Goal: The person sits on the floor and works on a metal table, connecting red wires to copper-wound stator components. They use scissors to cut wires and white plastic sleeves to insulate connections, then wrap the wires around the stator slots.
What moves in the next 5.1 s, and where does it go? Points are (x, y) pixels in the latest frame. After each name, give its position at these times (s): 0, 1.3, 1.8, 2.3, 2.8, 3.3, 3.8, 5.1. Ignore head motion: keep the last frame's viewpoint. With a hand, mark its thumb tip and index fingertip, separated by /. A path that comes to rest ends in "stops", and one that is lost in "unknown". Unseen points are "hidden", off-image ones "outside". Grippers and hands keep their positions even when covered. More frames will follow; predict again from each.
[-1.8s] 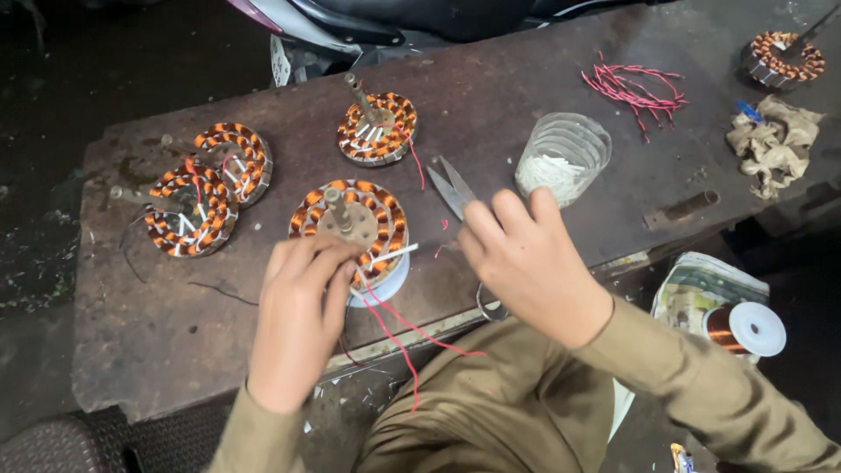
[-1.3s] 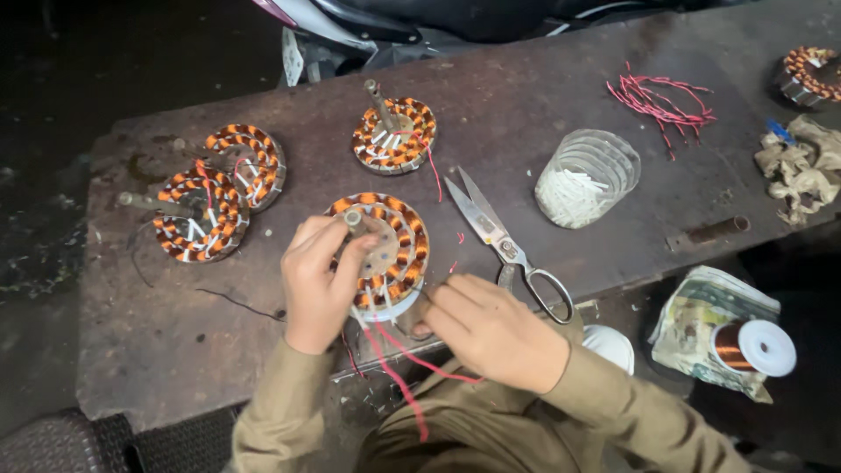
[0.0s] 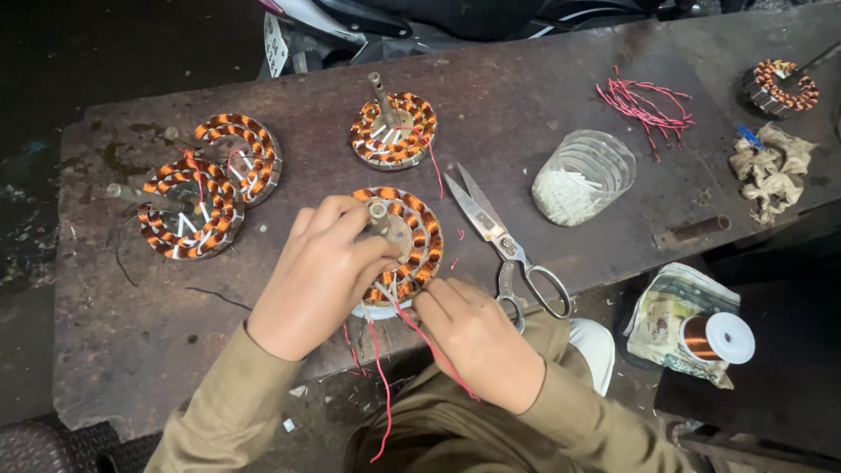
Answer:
copper-wound stator with lead wires: (390, 244) (386, 236) (397, 241) (407, 235) (406, 234) (403, 243) (394, 250) (376, 255)
left hand: (384, 273)/(392, 251) (412, 282)/(396, 288) (421, 278)/(408, 282) (428, 279)/(417, 288) (428, 267)/(402, 266) (425, 279)/(419, 273) (371, 277)/(395, 253) (367, 274)/(373, 256)
right hand: (426, 332)/(423, 313) (414, 192)/(418, 207) (423, 195)/(426, 207) (435, 199)/(440, 209) (434, 202)/(442, 203) (403, 165)/(417, 172) (395, 179)/(398, 176) (401, 271)/(385, 239)

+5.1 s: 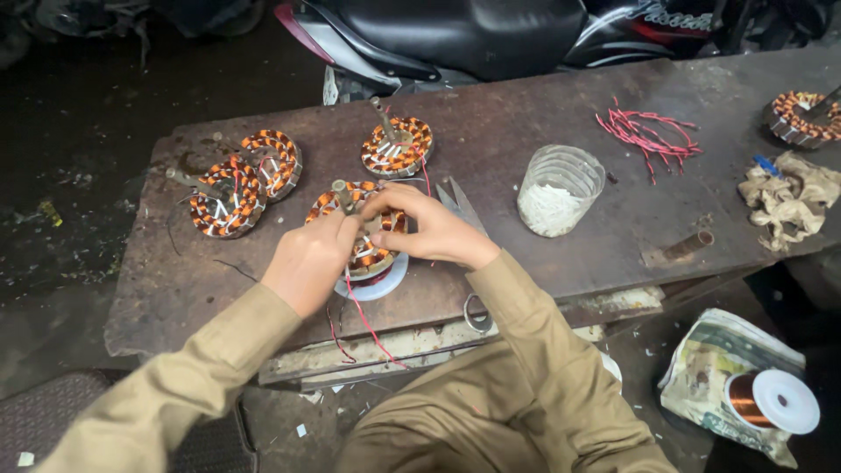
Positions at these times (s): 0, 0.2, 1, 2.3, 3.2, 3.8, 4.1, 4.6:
copper-wound stator with lead wires: (356, 229) (354, 226) (345, 231) (351, 223) (363, 215) (360, 211) (373, 216) (363, 220)
left hand: (346, 243)/(352, 228) (371, 271)/(352, 245) (327, 287)/(308, 241) (342, 273)/(332, 250) (323, 305)/(320, 287) (313, 235)/(323, 222) (368, 199)/(377, 176) (364, 213)/(356, 193)
right hand: (374, 243)/(364, 216) (369, 242)/(372, 228) (351, 253)/(328, 238) (370, 237)/(350, 219) (375, 203)/(366, 169) (364, 284)/(340, 251) (412, 245)/(404, 256) (418, 288)/(428, 306)

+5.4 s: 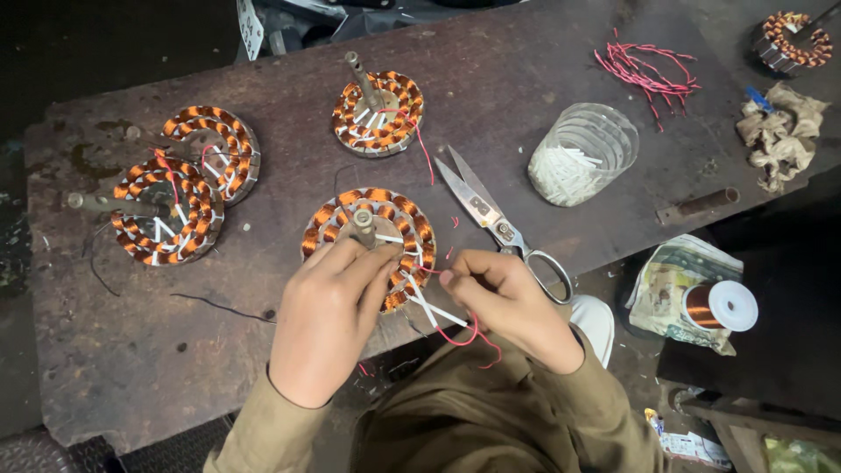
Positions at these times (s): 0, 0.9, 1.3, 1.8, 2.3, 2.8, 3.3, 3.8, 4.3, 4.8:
copper-wound stator with lead wires: (369, 246) (373, 249) (379, 246) (389, 263) (391, 255) (378, 258) (389, 257) (392, 253) (412, 254) (424, 252)
left hand: (388, 271)/(394, 250) (391, 268)/(392, 255) (376, 268)/(377, 255) (388, 283)/(367, 263) (349, 260)/(355, 251) (358, 329)/(356, 314) (361, 313)/(351, 302) (346, 306)/(350, 299) (380, 301)/(369, 297) (393, 309)/(382, 298)
right hand: (446, 275)/(470, 302) (427, 273)/(441, 286) (427, 265)/(456, 259) (392, 254)/(392, 236) (400, 256)/(408, 256) (398, 226)/(413, 235) (421, 201)/(427, 217) (419, 204)/(425, 215) (428, 206)/(436, 212) (439, 201)/(444, 207)

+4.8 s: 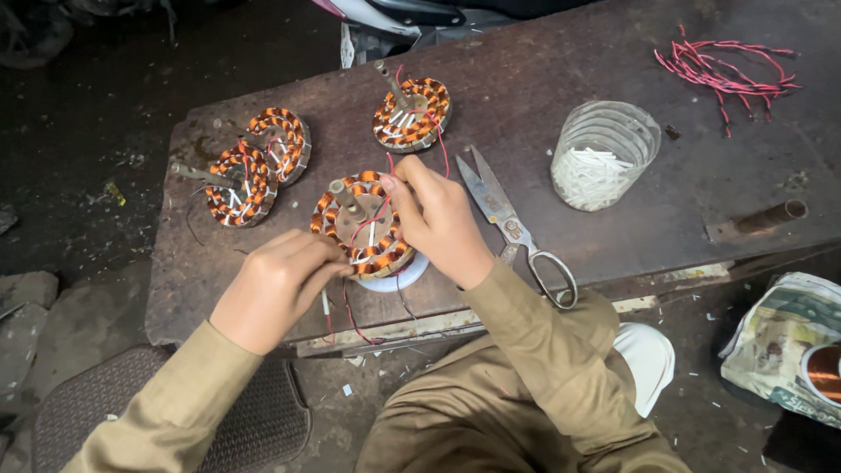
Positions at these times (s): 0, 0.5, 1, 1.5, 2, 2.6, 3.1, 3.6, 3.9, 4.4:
left hand: (343, 271)/(336, 260) (342, 279)/(333, 261) (352, 274)/(339, 269) (351, 259)/(346, 256) (340, 260)/(336, 251) (353, 245)/(349, 238) (357, 241)/(348, 231) (356, 243)/(347, 237) (350, 251)/(343, 240) (351, 243)/(343, 241)
right hand: (386, 182)/(396, 189) (387, 178)/(399, 185) (387, 175)/(400, 182) (399, 165)/(406, 176) (395, 156)/(404, 164) (386, 144)/(398, 153) (367, 181)/(366, 176) (364, 170)/(364, 170) (361, 176)/(361, 179) (375, 175)/(372, 181)

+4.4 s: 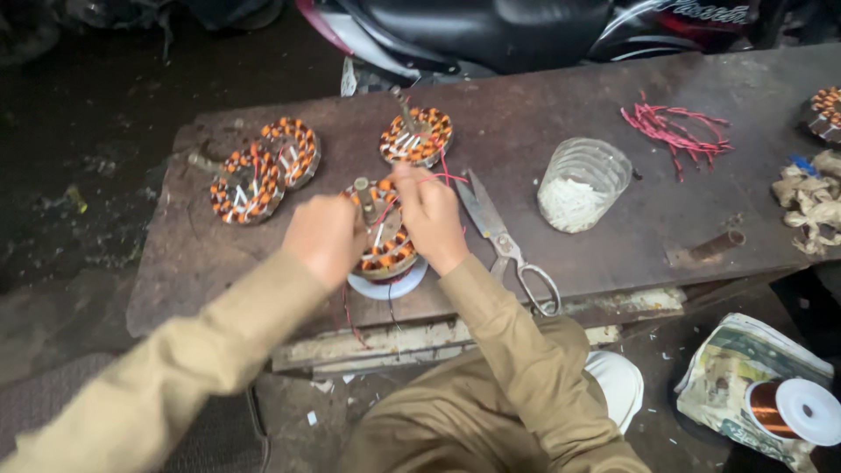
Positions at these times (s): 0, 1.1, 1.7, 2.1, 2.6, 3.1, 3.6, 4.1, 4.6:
copper-wound stator with lead wires: (378, 230) (368, 231) (369, 206) (355, 210) (379, 205) (378, 216) (382, 214) (375, 208) (366, 209)
left hand: (364, 232)/(356, 231) (327, 260)/(328, 248) (307, 286)/(331, 263) (304, 228)/(313, 207) (385, 196)/(385, 181) (384, 212)/(376, 194) (387, 209)/(379, 192) (359, 207)/(355, 192) (361, 267)/(359, 249)
right hand: (402, 167)/(392, 176) (398, 200)/(398, 186) (377, 164)/(372, 147) (385, 311)/(370, 288) (374, 309)/(354, 287) (408, 310)/(405, 318) (379, 326)/(381, 344) (383, 314)/(376, 328) (379, 273)/(388, 261)

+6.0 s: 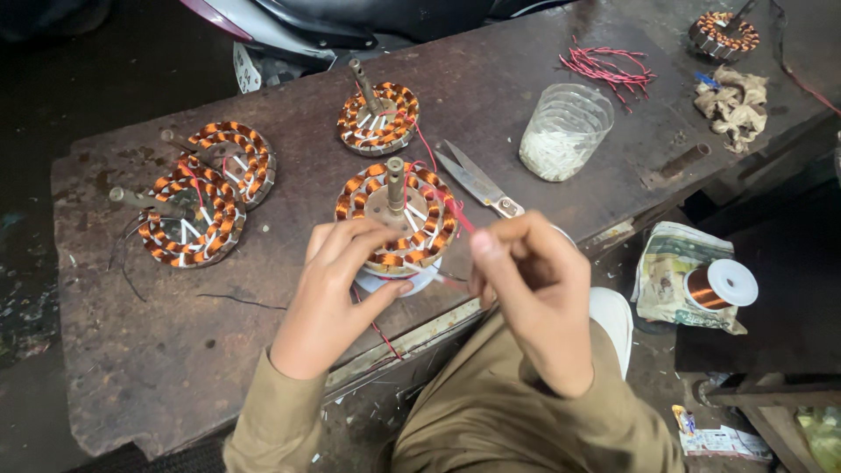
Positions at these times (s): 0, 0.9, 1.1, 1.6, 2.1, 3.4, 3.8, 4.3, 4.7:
left hand: (403, 289)/(396, 234) (379, 239)/(385, 223) (383, 237)/(394, 221) (384, 234)/(398, 220) (386, 237)/(399, 225) (430, 263)/(417, 248) (447, 247)/(427, 228) (419, 268)/(408, 264) (397, 282)/(398, 283)
right hand: (475, 246)/(473, 252) (429, 293)/(443, 291) (426, 293)/(433, 286) (424, 278)/(439, 276) (404, 269)/(420, 279) (399, 216)/(399, 224) (409, 201)/(415, 219) (413, 174)/(417, 202) (429, 150)/(426, 181)

